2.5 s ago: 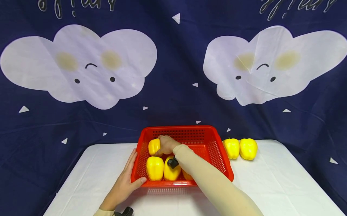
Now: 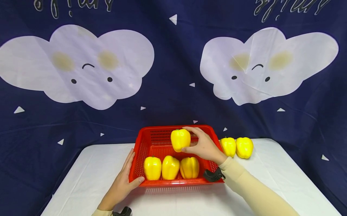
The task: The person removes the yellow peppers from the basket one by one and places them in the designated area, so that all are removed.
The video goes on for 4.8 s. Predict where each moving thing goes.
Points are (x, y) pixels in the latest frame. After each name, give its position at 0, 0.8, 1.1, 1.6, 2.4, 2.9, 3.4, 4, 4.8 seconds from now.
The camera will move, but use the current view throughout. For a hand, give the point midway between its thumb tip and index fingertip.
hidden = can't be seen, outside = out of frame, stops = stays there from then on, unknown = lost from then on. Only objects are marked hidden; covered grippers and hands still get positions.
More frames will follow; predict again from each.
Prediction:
yellow bell pepper: (181, 140) (200, 143) (209, 143) (224, 142) (244, 141) (253, 141) (260, 141) (263, 141) (266, 142)
right hand: (182, 139) (203, 142) (213, 142) (228, 141) (250, 140) (258, 140) (266, 140) (268, 140) (271, 142)

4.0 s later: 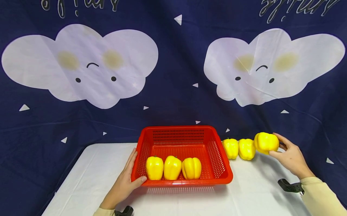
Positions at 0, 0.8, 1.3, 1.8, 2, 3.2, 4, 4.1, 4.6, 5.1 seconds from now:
right hand: (271, 142) (274, 144) (273, 146) (273, 148) (272, 149) (271, 147) (268, 138) (264, 136) (244, 133) (223, 133)

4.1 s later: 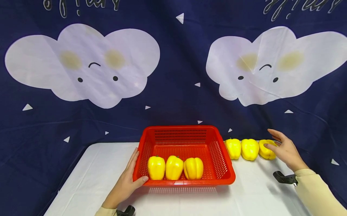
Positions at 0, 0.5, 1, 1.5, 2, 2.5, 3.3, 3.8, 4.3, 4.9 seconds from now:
right hand: (267, 136) (246, 133) (225, 133) (204, 136) (194, 147) (191, 157) (191, 170) (192, 169) stops

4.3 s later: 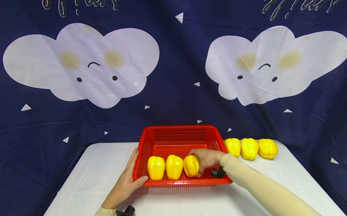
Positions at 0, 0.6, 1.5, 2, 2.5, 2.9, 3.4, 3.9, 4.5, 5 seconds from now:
yellow bell pepper: (192, 166) (191, 164) (196, 149) (203, 149) (213, 149) (221, 149) (232, 152) (242, 158) (249, 161) (250, 164)
right hand: (193, 168) (192, 166) (197, 151) (205, 149) (215, 149) (224, 151) (235, 153) (246, 158) (253, 160) (254, 163)

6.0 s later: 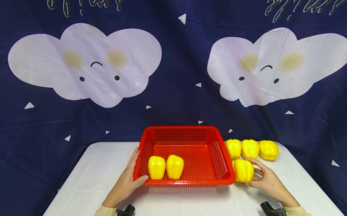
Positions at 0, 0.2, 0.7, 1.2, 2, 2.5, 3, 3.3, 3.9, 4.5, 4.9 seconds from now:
right hand: (246, 171) (245, 171) (244, 170) (243, 169) (246, 169) (252, 161) (242, 149) (231, 146) (206, 139) (191, 139) (182, 143)

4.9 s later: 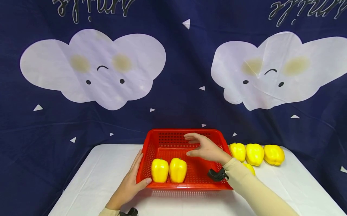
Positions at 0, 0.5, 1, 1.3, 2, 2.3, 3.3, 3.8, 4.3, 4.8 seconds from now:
yellow bell pepper: (178, 170) (178, 170) (177, 170) (177, 169) (177, 167) (177, 167) (178, 165) (180, 161) (183, 157) (188, 154)
right hand: (185, 146) (178, 156) (178, 165) (178, 167) (176, 167) (176, 167) (176, 165) (179, 161) (182, 157) (187, 153)

